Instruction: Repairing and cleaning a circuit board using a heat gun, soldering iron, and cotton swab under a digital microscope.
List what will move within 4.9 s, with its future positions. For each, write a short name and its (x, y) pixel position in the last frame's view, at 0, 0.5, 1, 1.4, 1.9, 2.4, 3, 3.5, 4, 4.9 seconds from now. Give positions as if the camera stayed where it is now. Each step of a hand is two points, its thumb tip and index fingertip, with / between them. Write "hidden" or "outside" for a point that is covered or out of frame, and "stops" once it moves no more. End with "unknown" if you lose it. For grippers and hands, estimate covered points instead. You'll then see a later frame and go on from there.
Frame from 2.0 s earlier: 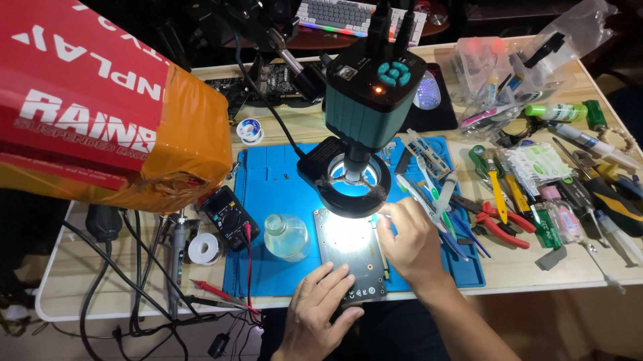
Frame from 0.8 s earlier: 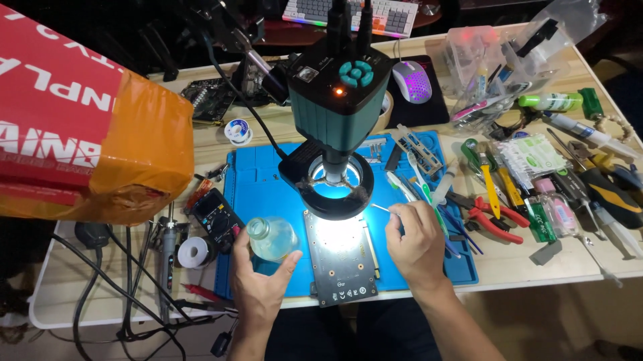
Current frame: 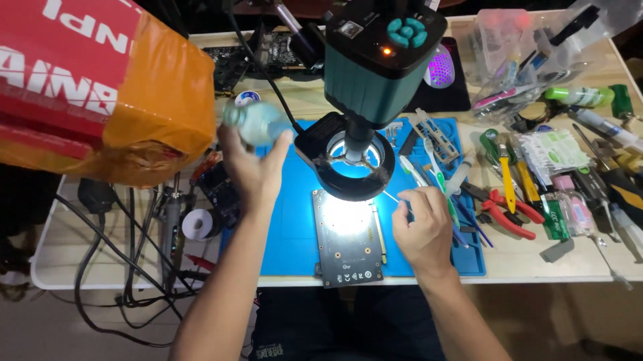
clear bottle with yellow label: (256, 122) (273, 79) (272, 80) (281, 80) stops
translucent flux syringe: (458, 178) (458, 178) (458, 178) (444, 187) (423, 202) (391, 220) (382, 227) (380, 228) (377, 226) (382, 233)
left hand: (286, 133)/(241, 110) (295, 92)/(260, 75) (256, 68)/(263, 73) (288, 117)/(252, 93) (339, 246)/(316, 204) (361, 274)/(332, 218) (361, 274)/(332, 221) (360, 273)/(333, 221) (361, 273)/(333, 223) (364, 269)/(332, 223)
right hand: (406, 202)/(400, 198) (400, 201)/(398, 192) (438, 198)/(448, 186) (434, 197)/(448, 177) (425, 239)/(426, 215) (406, 241)/(397, 218) (397, 244)/(386, 219) (390, 244)/(382, 219) (386, 241)/(378, 216) (400, 251)/(390, 223)

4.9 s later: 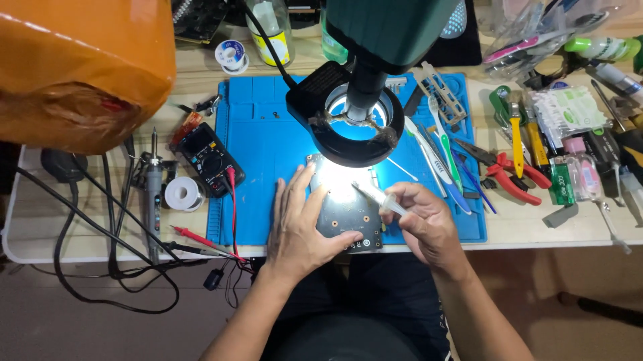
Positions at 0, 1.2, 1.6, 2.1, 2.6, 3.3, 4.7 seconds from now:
translucent flux syringe: (382, 200) (382, 205) (383, 206) (401, 198) (414, 198) (382, 206) (396, 195)
left hand: (363, 237)/(329, 189) (359, 240)/(331, 194) (360, 239)/(332, 194) (358, 237)/(330, 192) (361, 233)/(331, 192) (356, 235)/(332, 196) (349, 228)/(326, 191)
right hand: (401, 218)/(390, 189) (398, 221)/(383, 195) (399, 222)/(384, 197) (411, 227)/(408, 196) (423, 234)/(422, 197) (395, 227)/(383, 199) (407, 223)/(406, 191)

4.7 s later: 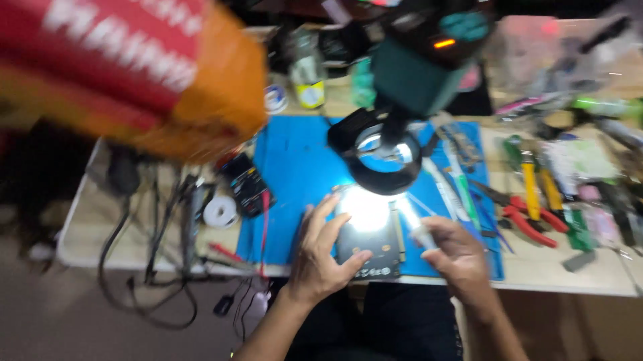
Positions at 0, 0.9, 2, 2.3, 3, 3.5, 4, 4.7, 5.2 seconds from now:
translucent flux syringe: (415, 225) (460, 172) stops
blue-handled soldering iron: hidden (167, 133) (114, 179) (304, 293) (407, 297) (412, 287) (417, 300) (395, 308) (393, 301)
white solder wire spool: (220, 212) (220, 212) (220, 212) (220, 212) (220, 212) hidden hidden (217, 216) (325, 320)
left hand: (370, 253)/(350, 218) (200, 212)/(187, 215) (100, 205)/(98, 198) (291, 335)/(288, 337) (277, 248)/(275, 232) (259, 178)/(253, 160) (287, 113)/(278, 114) (219, 229)/(217, 197) (345, 324)/(341, 322)
right hand: (425, 252)/(424, 223) (447, 242)/(471, 218) (378, 288)/(383, 268) (320, 335)/(319, 308) (409, 308)/(413, 291) (423, 295)/(414, 281) (424, 316)/(429, 298) (394, 322)/(399, 303) (380, 319)/(381, 302)

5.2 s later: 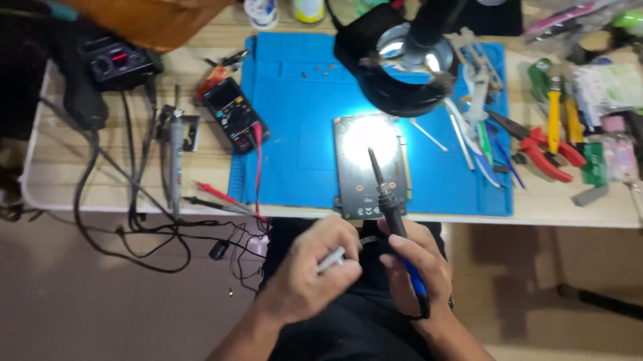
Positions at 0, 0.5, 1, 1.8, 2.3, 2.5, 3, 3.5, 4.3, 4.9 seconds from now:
blue-handled soldering iron: (401, 241) (417, 256) (423, 220) (442, 188) (438, 181) (437, 182) (437, 182) (436, 184) (442, 187) (441, 187)
white solder wire spool: (332, 261) (366, 259) (369, 221) (330, 145) (328, 141) (327, 141) (328, 140) (328, 143) stops
left hand: (354, 264)/(349, 262) (391, 260)/(390, 259) (393, 210)/(387, 213) (341, 135)/(343, 137) (344, 131)/(343, 134) (344, 131)/(342, 136) (344, 130)/(343, 136) (343, 133)/(343, 137) stops
right hand: (390, 258)/(392, 242) (404, 263)/(408, 255) (408, 221)/(411, 214) (439, 187)/(437, 178) (437, 180)/(433, 170) stops

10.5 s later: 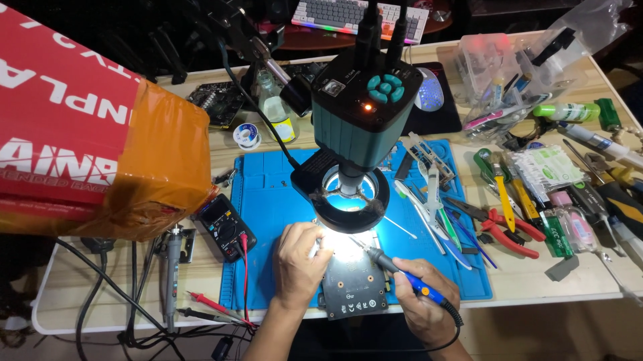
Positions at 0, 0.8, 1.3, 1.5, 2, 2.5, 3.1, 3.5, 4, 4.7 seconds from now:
white solder wire spool: (313, 248) (312, 248) (299, 243) (291, 235) (293, 233) (289, 220) stops
left hand: (319, 238)/(323, 238) (317, 237)/(321, 239) (308, 230)/(310, 230) (301, 224)/(296, 220) (297, 233)/(293, 219) (300, 219)/(292, 202) (289, 222)/(287, 201) stops

